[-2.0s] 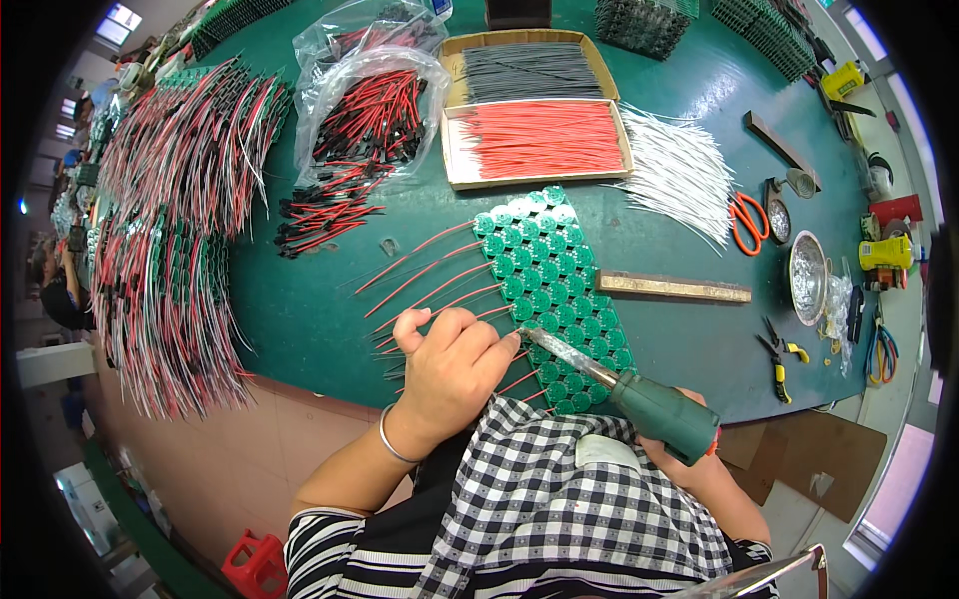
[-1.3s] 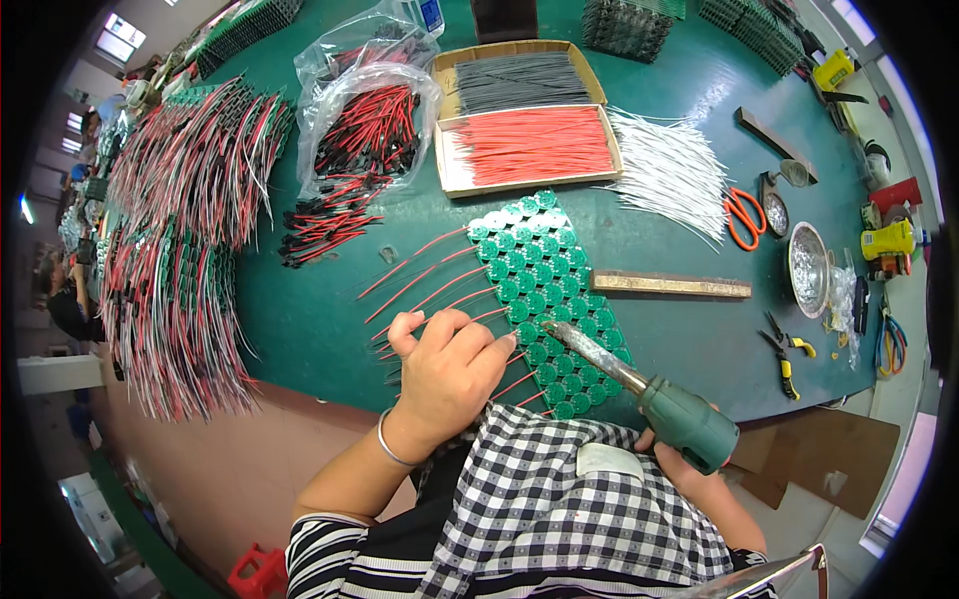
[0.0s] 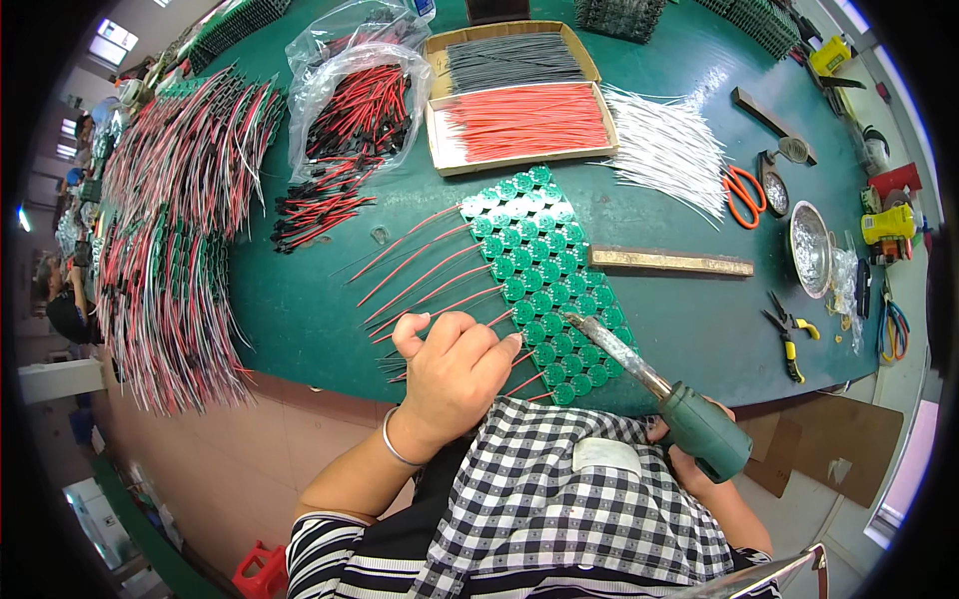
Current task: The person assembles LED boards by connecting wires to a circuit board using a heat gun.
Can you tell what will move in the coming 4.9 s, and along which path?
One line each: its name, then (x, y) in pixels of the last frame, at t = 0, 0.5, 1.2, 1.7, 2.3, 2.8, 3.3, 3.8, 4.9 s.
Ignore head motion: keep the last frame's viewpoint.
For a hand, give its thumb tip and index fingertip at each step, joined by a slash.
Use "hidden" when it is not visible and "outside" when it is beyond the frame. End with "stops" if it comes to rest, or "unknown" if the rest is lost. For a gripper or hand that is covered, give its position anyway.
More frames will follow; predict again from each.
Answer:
green soldering gun: (694, 422) (678, 434) (684, 432) (690, 436) (671, 444) (692, 438) (692, 440) (681, 450) (744, 417)
bunch of black wires: (394, 364) (402, 384) (403, 384) (408, 397) (413, 400) (412, 398) (413, 398) (422, 414) (420, 420)
left hand: (499, 349)/(513, 344) (508, 368)/(522, 366) (508, 367)/(524, 364) (513, 379)/(528, 378) (516, 384)/(530, 384) (516, 383)/(530, 382) (517, 383)/(529, 384) (522, 400)/(538, 398) (526, 397)/(540, 394)
right hand: (660, 441)/(657, 419) (650, 453)/(650, 425) (651, 449)/(649, 433) (658, 455)/(656, 436) (647, 471)/(648, 445) (663, 462)/(662, 445) (662, 468)/(662, 450) (658, 472)/(661, 455) (724, 451)/(718, 399)

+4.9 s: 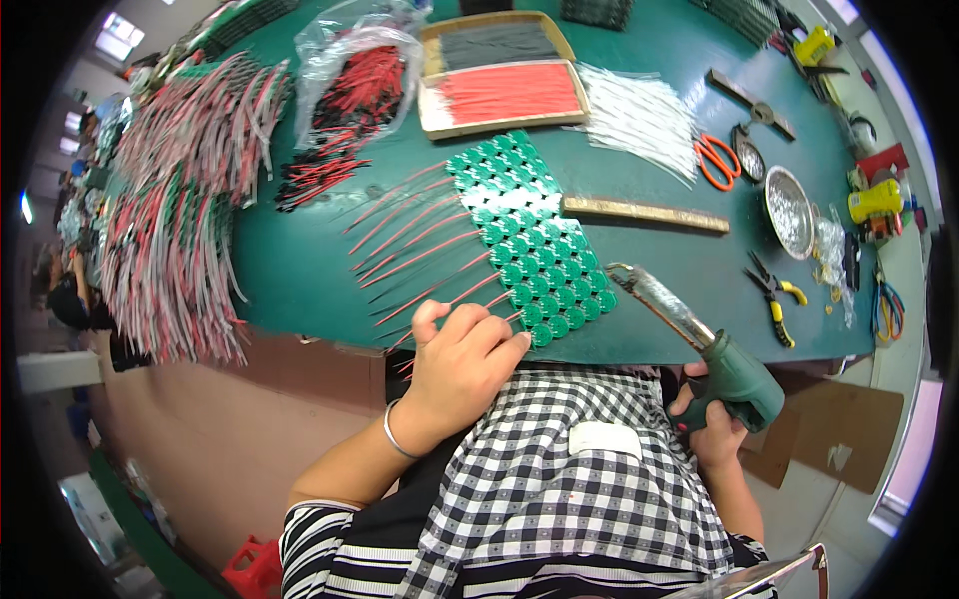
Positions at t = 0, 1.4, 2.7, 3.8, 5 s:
green soldering gun: (731, 371) (803, 240) (811, 275) (619, 158) (626, 235)
bunch of white wires: hidden hidden (662, 151) (550, 286) (381, 207)
left hand: (509, 346)/(522, 341) (587, 72)/(587, 72) (676, 168)/(680, 171) (587, 274)/(580, 283) (446, 203)/(452, 197)
right hand: (713, 405)/(704, 355) (800, 260)/(794, 236) (803, 288)/(798, 258) (610, 208)/(626, 154) (606, 276)/(594, 258)

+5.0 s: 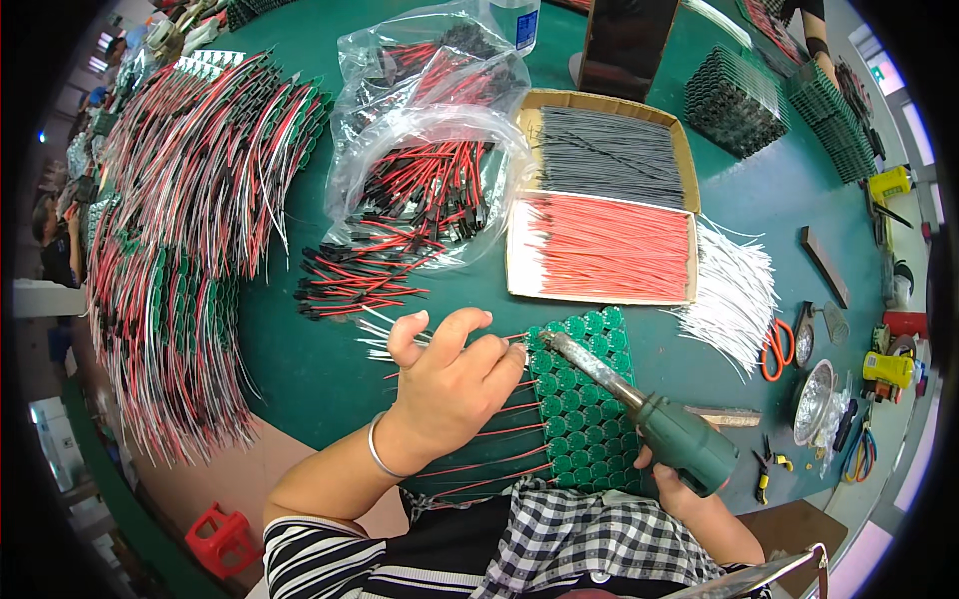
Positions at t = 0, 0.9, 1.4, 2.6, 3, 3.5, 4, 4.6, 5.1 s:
green soldering gun: (673, 431) (687, 428) (694, 436) (662, 446) (707, 432) (690, 453) (664, 465) (688, 459) (680, 480)
bunch of white wires: (427, 347) (427, 343) (432, 358) (431, 363) (431, 363) (441, 389) (443, 394) (443, 396) (443, 414)
left hand: (506, 361)/(513, 355) (506, 357)/(514, 351) (509, 375)/(520, 368) (510, 377)/(518, 372) (510, 376)/(517, 370) (514, 403)/(523, 392) (515, 397)/(522, 391) (514, 397)/(522, 388) (512, 420)/(526, 407)
right hand: (642, 466)/(636, 443) (654, 460)/(648, 434) (671, 469)/(666, 433) (634, 476)/(636, 452) (684, 471)/(686, 417) (663, 484)/(664, 455) (639, 490)/(642, 465) (648, 488)/(651, 461) (650, 497)/(650, 479)

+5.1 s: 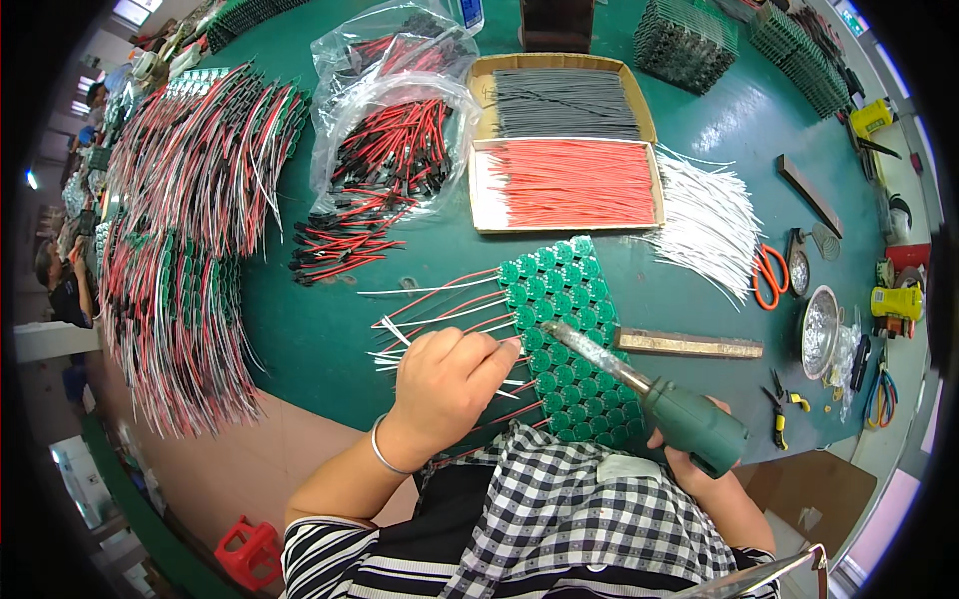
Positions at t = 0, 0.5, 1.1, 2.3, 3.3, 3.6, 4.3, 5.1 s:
green soldering gun: (683, 418) (666, 419) (685, 413) (663, 437) (675, 443) (664, 438) (665, 457) (686, 454)
bunch of white wires: (430, 361) (436, 364) (438, 361) (444, 378) (445, 381) (447, 383) (453, 387) (457, 386)
left hand: (499, 363)/(509, 346) (505, 364)/(513, 352) (506, 363)/(513, 351) (511, 383)/(519, 371) (505, 383)/(515, 373) (511, 390)/(520, 377) (513, 400)/(527, 389) (512, 397)/(527, 387)
right hand: (654, 439)/(652, 419) (646, 439)/(645, 428) (658, 439)/(651, 413) (647, 454)/(646, 439) (645, 469)/(648, 444) (635, 466)/(644, 440) (643, 476)/(645, 459) (658, 472)/(653, 455)

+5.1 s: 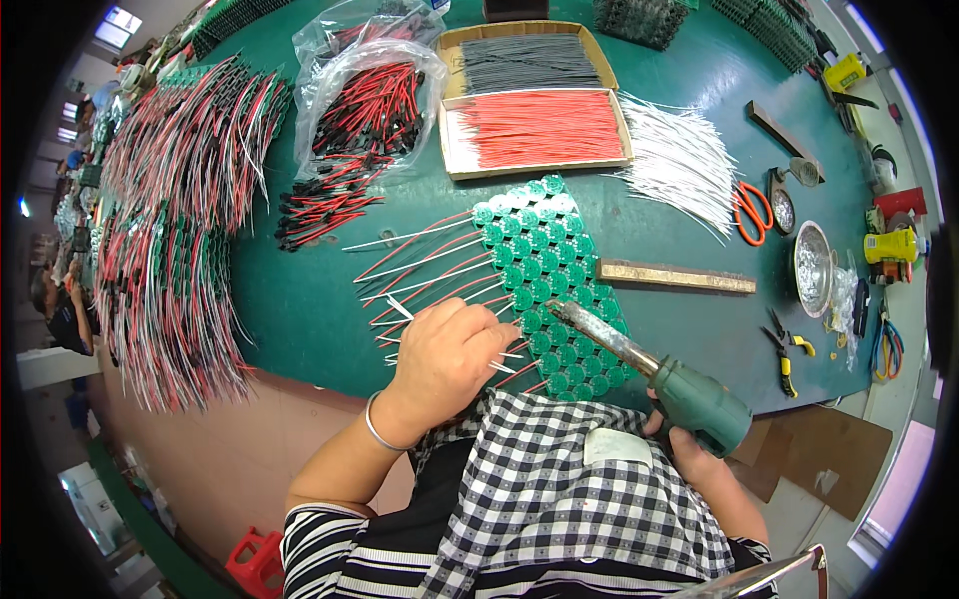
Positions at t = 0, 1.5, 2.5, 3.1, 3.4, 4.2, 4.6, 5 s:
green soldering gun: (689, 397) (658, 421) (685, 427) (668, 435) (662, 433) (699, 432) (687, 446) (674, 449)
bunch of white wires: (441, 338) (445, 363) (449, 364) (453, 378) (453, 377) (458, 363) (459, 386) (459, 388)
left hand: (498, 347)/(512, 333) (514, 362)/(518, 354) (509, 367)/(521, 355) (516, 379)/(526, 369) (518, 378)/(526, 369) (504, 375)/(516, 365) (516, 403)/(533, 390) (517, 404)/(533, 392)
right hand: (662, 419)/(655, 402) (642, 444)/(638, 424) (659, 448)/(653, 436) (647, 457)/(645, 437) (642, 454)/(639, 440) (668, 456)/(663, 435) (658, 472)/(658, 450) (652, 477)/(652, 453)

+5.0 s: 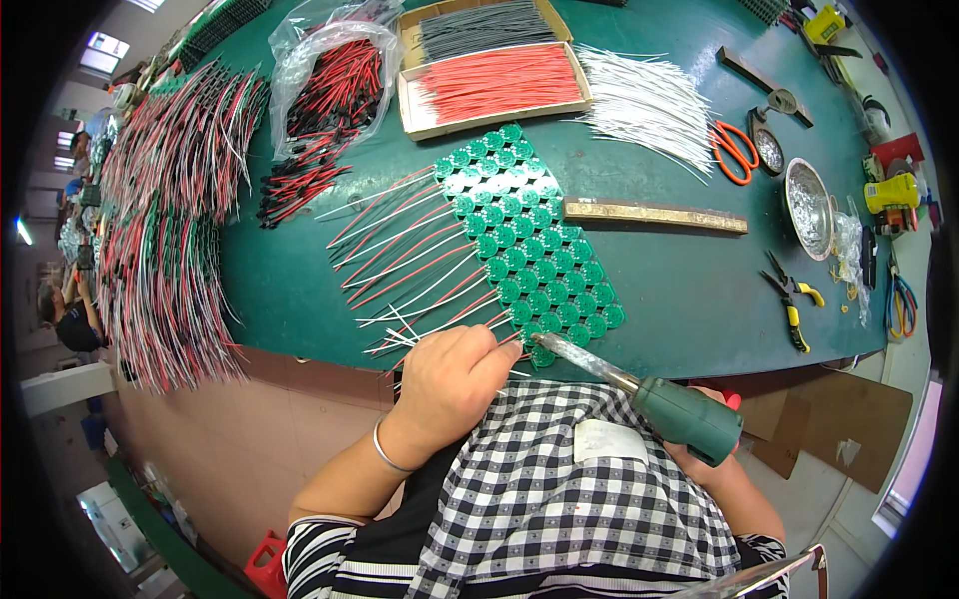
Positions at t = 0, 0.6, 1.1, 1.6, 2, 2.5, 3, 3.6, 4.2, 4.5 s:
green soldering gun: (676, 412) (701, 398) (709, 400) (695, 415) (683, 420) (705, 417) (726, 384) (822, 341) (748, 261) (679, 256)
bunch of white wires: (435, 349) (432, 348) (432, 348) (442, 366) (442, 367) (441, 370) (435, 367) (624, 145) (632, 146) (632, 146)
left hand: (497, 365)/(511, 351) (498, 363)/(513, 348) (502, 360)/(511, 349) (511, 383)/(527, 364) (514, 377)/(522, 360) (511, 371)/(522, 365) (510, 371)/(520, 357) (637, 179)/(653, 167) (580, 346)/(597, 274) (530, 234)/(501, 153)
right hand: (654, 445)/(652, 417) (662, 431)/(661, 409) (677, 428)/(671, 407) (669, 448)/(666, 425) (660, 452)/(661, 425) (668, 444)/(664, 426) (704, 425)/(690, 372) (812, 375)/(806, 331) (759, 296)/(729, 262) (698, 293)/(659, 262)

